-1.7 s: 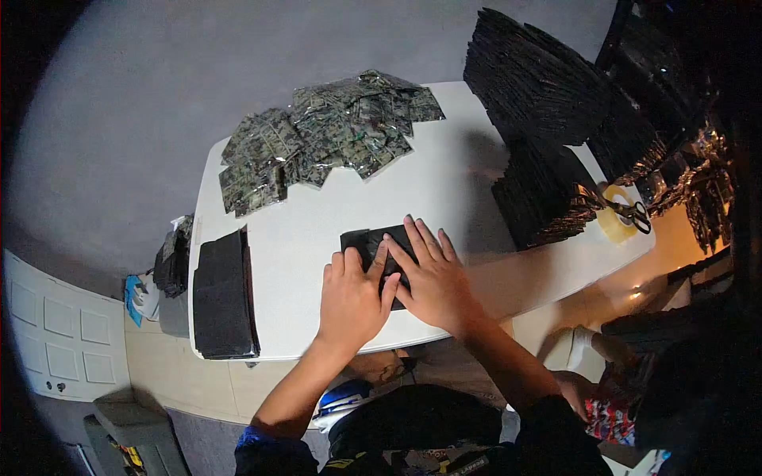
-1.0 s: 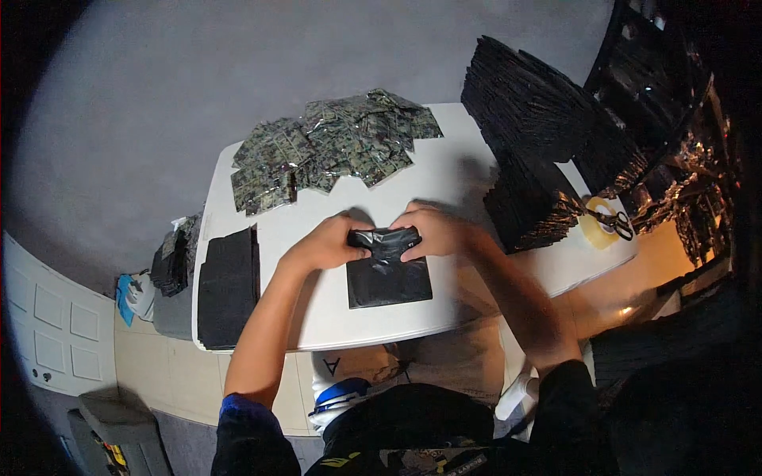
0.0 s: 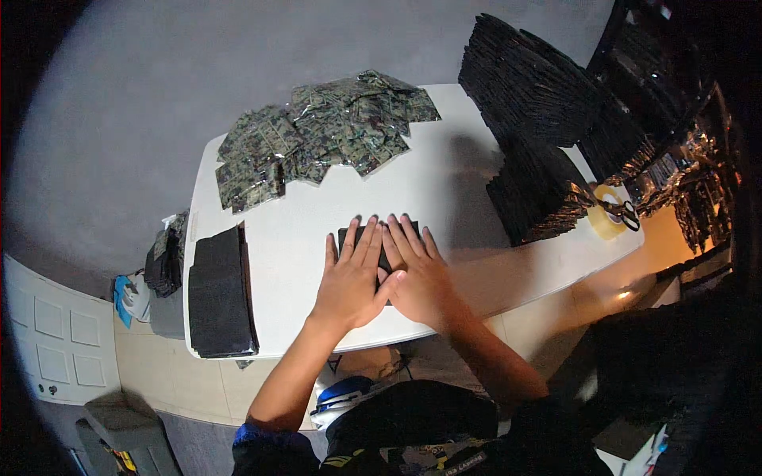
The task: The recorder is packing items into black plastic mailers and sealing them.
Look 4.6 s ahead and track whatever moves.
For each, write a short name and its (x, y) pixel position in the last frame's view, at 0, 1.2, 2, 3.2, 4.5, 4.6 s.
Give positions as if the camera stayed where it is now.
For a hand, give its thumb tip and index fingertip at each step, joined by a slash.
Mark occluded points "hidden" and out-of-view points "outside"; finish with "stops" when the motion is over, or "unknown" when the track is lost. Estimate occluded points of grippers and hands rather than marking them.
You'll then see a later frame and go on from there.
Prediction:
folded black plastic mailer: (380, 259) (392, 266) (546, 173) (531, 174) (537, 165) (532, 161)
left hand: (396, 273)/(377, 227) (377, 207)/(356, 228) (509, 85)/(494, 103) (553, 168)/(510, 137) (537, 156)/(541, 171) (528, 154)/(531, 168)
right hand: (381, 272)/(389, 228) (415, 241)/(425, 216) (580, 152)/(572, 169) (526, 174)/(519, 146) (564, 168)/(553, 149) (556, 161)/(558, 144)

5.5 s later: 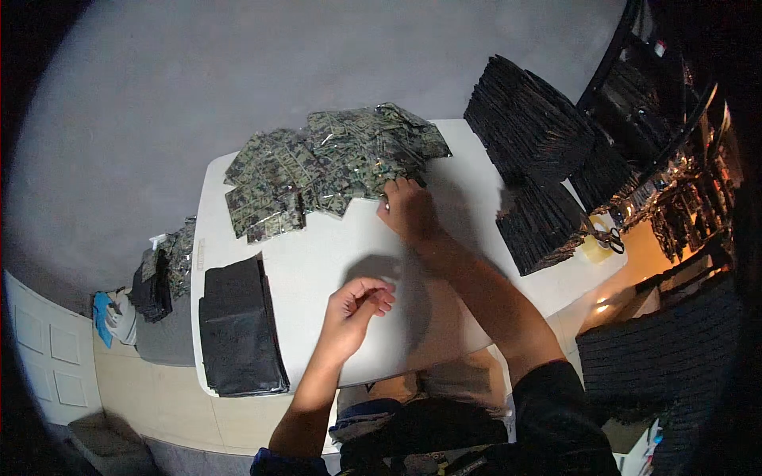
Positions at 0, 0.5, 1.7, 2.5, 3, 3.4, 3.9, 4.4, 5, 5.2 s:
camouflage item in clear wrapper: (395, 181) (393, 272) (395, 276) (311, 274) stops
black plastic mailer bag: (240, 327) (240, 327) (240, 327) (240, 327) (234, 327) (258, 323) (396, 288) (435, 269) stops
left hand: (378, 296)/(389, 289) (348, 326)/(356, 317) (403, 297)/(381, 255) (310, 356)/(298, 345) (269, 331)/(259, 328) (266, 327)/(266, 332) (337, 271)/(336, 268) (383, 257)/(375, 272) (375, 247)/(377, 275) (378, 249)/(377, 276)
right hand: (381, 203)/(391, 192) (423, 305)/(420, 293) (396, 297)/(404, 256) (325, 289)/(328, 252) (312, 330)/(299, 296) (302, 380)/(284, 320) (431, 271)/(431, 252) (389, 298)/(408, 252) (379, 297)/(397, 283) (386, 294)/(399, 285)

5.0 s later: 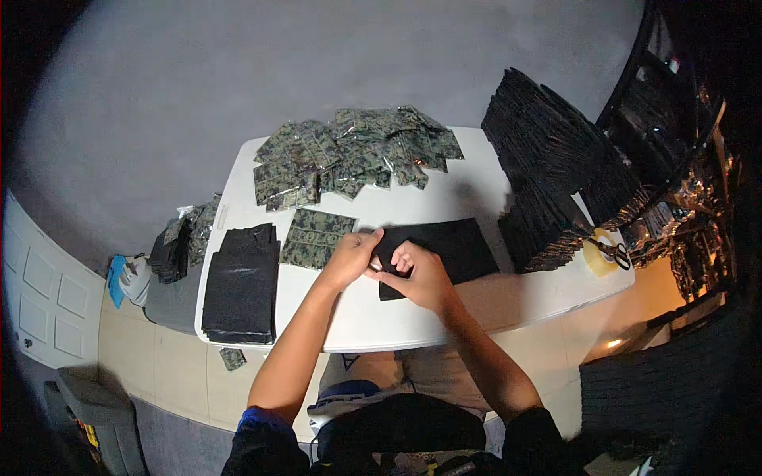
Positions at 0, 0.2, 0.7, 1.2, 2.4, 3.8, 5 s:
camouflage item in clear wrapper: (317, 239) (317, 239) (317, 239) (325, 241) (339, 275) (356, 288) (358, 286)
black plastic mailer bag: (436, 255) (438, 254) (436, 253) (437, 254) (438, 255) (436, 255) (417, 238)
left hand: (381, 228)/(380, 255) (384, 231)/(380, 256) (382, 254)/(388, 247) (333, 242)/(341, 213) (324, 246)/(315, 242) (364, 258)/(345, 249) (340, 271)/(352, 267)
right hand: (378, 275)/(397, 264) (385, 272)/(398, 267) (397, 255)/(407, 259) (396, 257)/(407, 262) (386, 263)/(398, 264) (380, 274)/(387, 270) (386, 272)/(392, 269)

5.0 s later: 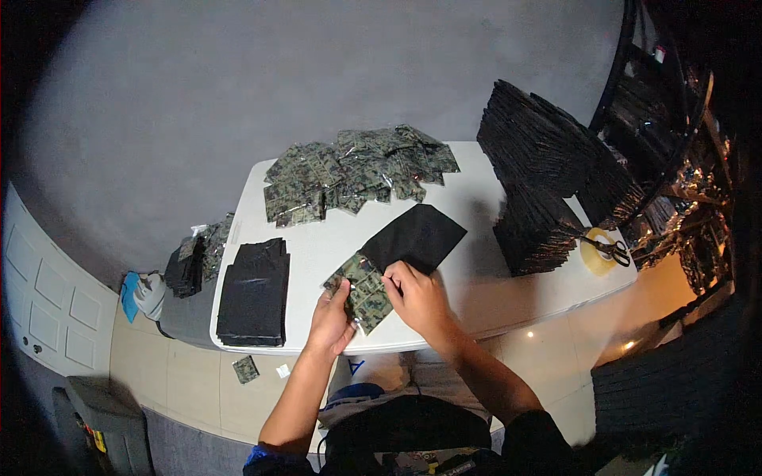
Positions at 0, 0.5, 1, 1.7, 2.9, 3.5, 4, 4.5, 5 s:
camouflage item in clear wrapper: (361, 292) (367, 290) (372, 291) (370, 287) (307, 270) (342, 263) (349, 254) hidden hidden
black plastic mailer bag: (413, 245) (416, 247) (421, 248) (405, 243) (369, 271) (382, 308) (381, 312) (370, 252) (383, 242)
left hand: (345, 279)/(356, 276) (364, 290)/(367, 286) (365, 292)/(370, 286) (357, 280)/(368, 274) (311, 276)/(300, 277) (334, 281)/(325, 277) (328, 281)/(323, 272) (325, 216)/(323, 205) (336, 203)/(332, 194)
right hand: (387, 279)/(392, 276) (381, 279)/(388, 275) (381, 273)/(386, 266) (394, 287)/(398, 284) (353, 257)/(350, 241) (344, 268)/(334, 253) (376, 260)/(374, 254) (417, 210)/(422, 201) (437, 195)/(440, 184)

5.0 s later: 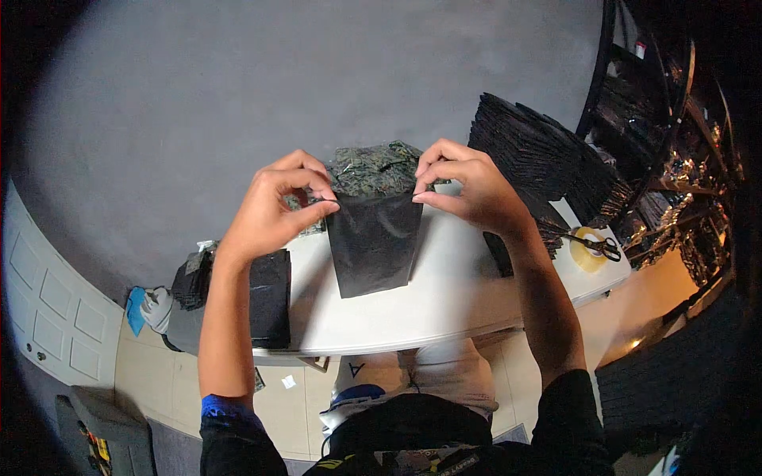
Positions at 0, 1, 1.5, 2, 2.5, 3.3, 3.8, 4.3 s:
black plastic mailer bag: (374, 244) (384, 275) (383, 271) (383, 270) (384, 275) (390, 241) (391, 208) (383, 209)
left hand: (332, 212)/(329, 204) (368, 284)/(362, 260) (401, 319)/(383, 281) (401, 317)/(383, 280) (377, 300)/(355, 275) (357, 235)/(361, 260) (362, 227)/(359, 225) (355, 231)/(349, 236)
right hand: (420, 201)/(422, 192) (404, 276)/(407, 248) (389, 310)/(393, 276) (388, 309)/(393, 278) (396, 311)/(408, 275) (421, 240)/(425, 258) (420, 219)/(426, 224) (420, 224)/(423, 221)

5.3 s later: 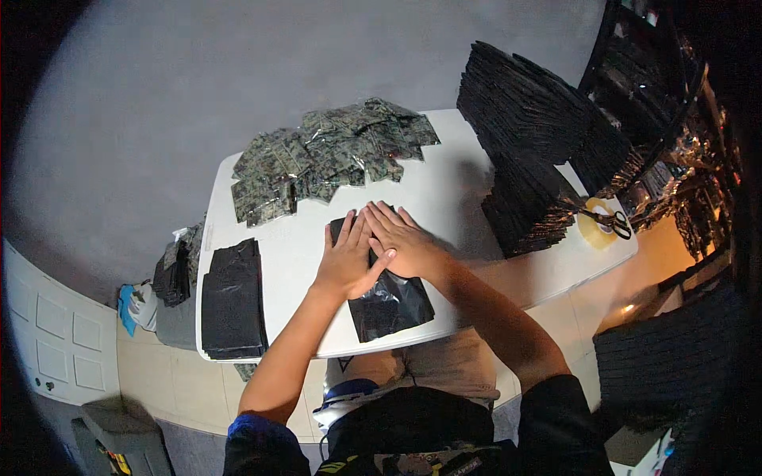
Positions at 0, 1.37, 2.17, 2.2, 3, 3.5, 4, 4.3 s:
black plastic mailer bag: (380, 274) (374, 273) (423, 280) (423, 280) (384, 278) (380, 281) (384, 288) (388, 286)
strip of clear tape: hidden hidden (571, 286) (570, 286) (368, 203) (360, 233) (351, 269) (355, 280)
left hand: (393, 255)/(367, 213) (380, 249)/(362, 217) (553, 303)/(560, 297) (554, 313)/(561, 307) (377, 242)/(355, 202) (385, 254)/(366, 206) (353, 344)/(350, 282) (350, 329)/(342, 285)
right hand: (371, 242)/(369, 209) (422, 332)/(412, 299) (595, 281)/(588, 295) (594, 283)/(587, 297) (368, 251)/(364, 221) (381, 287)/(371, 251) (425, 328)/(413, 307) (428, 318)/(426, 309)

